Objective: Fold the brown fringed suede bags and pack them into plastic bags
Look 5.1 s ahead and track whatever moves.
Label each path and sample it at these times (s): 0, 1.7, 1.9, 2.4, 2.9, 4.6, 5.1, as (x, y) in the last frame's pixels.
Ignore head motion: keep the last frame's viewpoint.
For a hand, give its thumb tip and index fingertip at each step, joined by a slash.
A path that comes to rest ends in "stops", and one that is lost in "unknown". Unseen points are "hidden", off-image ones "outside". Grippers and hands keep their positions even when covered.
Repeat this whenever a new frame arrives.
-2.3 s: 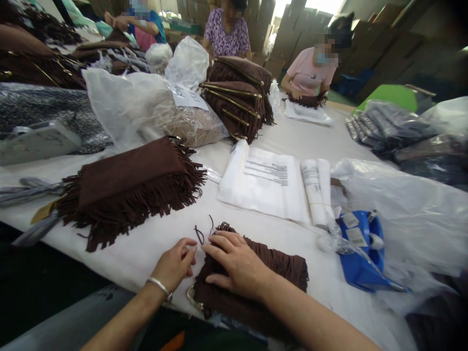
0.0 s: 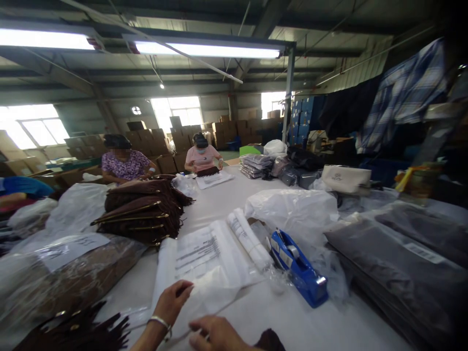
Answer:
brown fringed suede bag: (260, 344) outside outside outside outside hidden hidden
clear printed plastic bag: (201, 268) (213, 299) (209, 310) outside outside outside outside
left hand: (195, 287)/(193, 291) outside outside outside outside outside outside
right hand: (189, 334)/(192, 317) (273, 319)/(262, 331) (270, 329)/(263, 339) outside outside unknown

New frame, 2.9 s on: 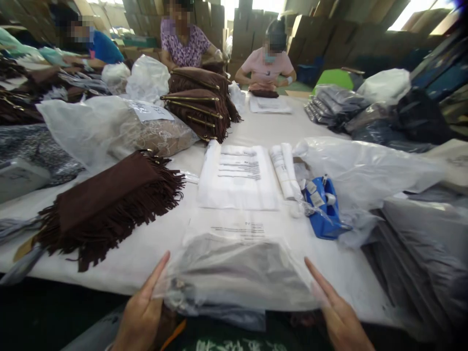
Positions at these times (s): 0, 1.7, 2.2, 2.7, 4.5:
brown fringed suede bag: (235, 273) hidden hidden (249, 236) (232, 228)
clear printed plastic bag: (238, 263) (254, 253) (253, 250) (252, 250) hidden
left hand: (169, 278)/(165, 259) (199, 287)/(198, 260) (195, 286)/(198, 263) (195, 277)/(201, 261) unknown

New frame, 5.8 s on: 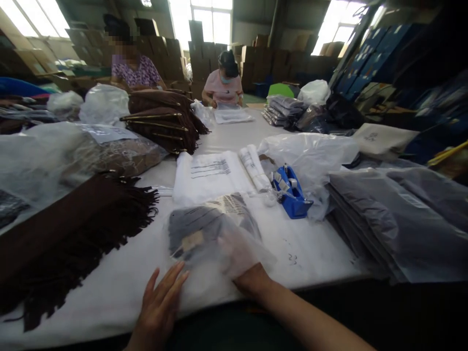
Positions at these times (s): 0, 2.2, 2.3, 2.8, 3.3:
brown fringed suede bag: (211, 229) (206, 238) (206, 239) (206, 243) (206, 247)
clear printed plastic bag: (216, 242) (211, 241) (211, 242) (210, 246) (209, 250)
left hand: (173, 297)/(189, 278) (215, 258)/(209, 254) unknown
right hand: (221, 256)/(214, 242) (281, 227)/(281, 235) (315, 204)/(306, 207) (319, 205)/(313, 209) (316, 205)/(321, 195)

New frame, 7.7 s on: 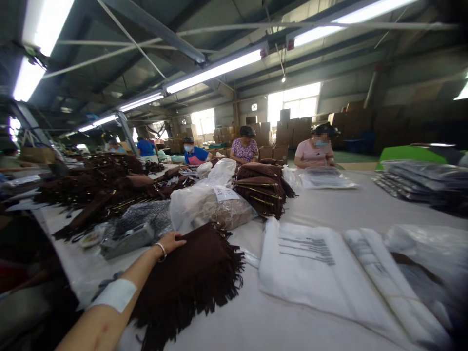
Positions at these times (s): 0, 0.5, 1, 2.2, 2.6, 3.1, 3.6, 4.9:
brown fringed suede bag: (186, 273) (210, 302) (262, 296) outside outside outside outside outside
left hand: (187, 241)/(183, 241) (228, 273)/(224, 269) (259, 272)/(258, 266) outside outside outside outside outside

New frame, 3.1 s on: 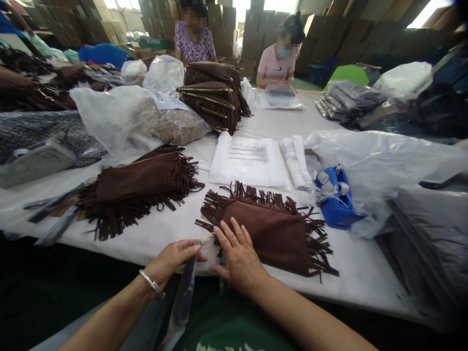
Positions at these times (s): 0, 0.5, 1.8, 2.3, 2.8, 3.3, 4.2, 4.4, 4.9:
left hand: (202, 247)/(205, 248) (228, 261)/(232, 262) (213, 250)/(217, 249) (206, 231)/(207, 232) (190, 223)/(192, 227) (248, 234)/(256, 233) (232, 259)/(237, 257) (238, 255)/(244, 254) (213, 246)/(233, 242)
right hand: (217, 262)/(217, 231) (236, 256)/(227, 230) (245, 243)/(233, 226) (247, 246)/(233, 227) (246, 246)/(234, 228) (262, 252)/(259, 233) (237, 254)/(239, 224) (241, 252)/(236, 225) (248, 229)/(238, 213)

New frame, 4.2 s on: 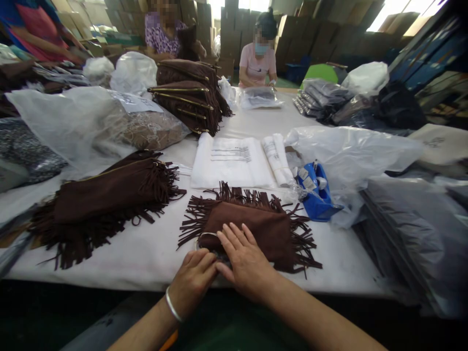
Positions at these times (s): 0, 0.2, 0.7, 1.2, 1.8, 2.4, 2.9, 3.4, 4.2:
brown fringed suede bag: (250, 232) (251, 232) (250, 231) (245, 245) (254, 241) (259, 239) (264, 234) (253, 234) (244, 226)
left hand: (217, 271)/(223, 267) (223, 266)/(230, 262) (195, 260)/(217, 252) (189, 212)/(202, 208) (257, 274)/(271, 251) (270, 267)/(298, 258) (273, 277)/(296, 264) (193, 220)/(195, 221) (234, 188)/(241, 200)
right hand: (221, 264)/(222, 232) (227, 260)/(220, 232) (233, 235)/(222, 220) (226, 267)/(215, 251) (292, 305)/(281, 282) (296, 273)/(279, 265) unknown

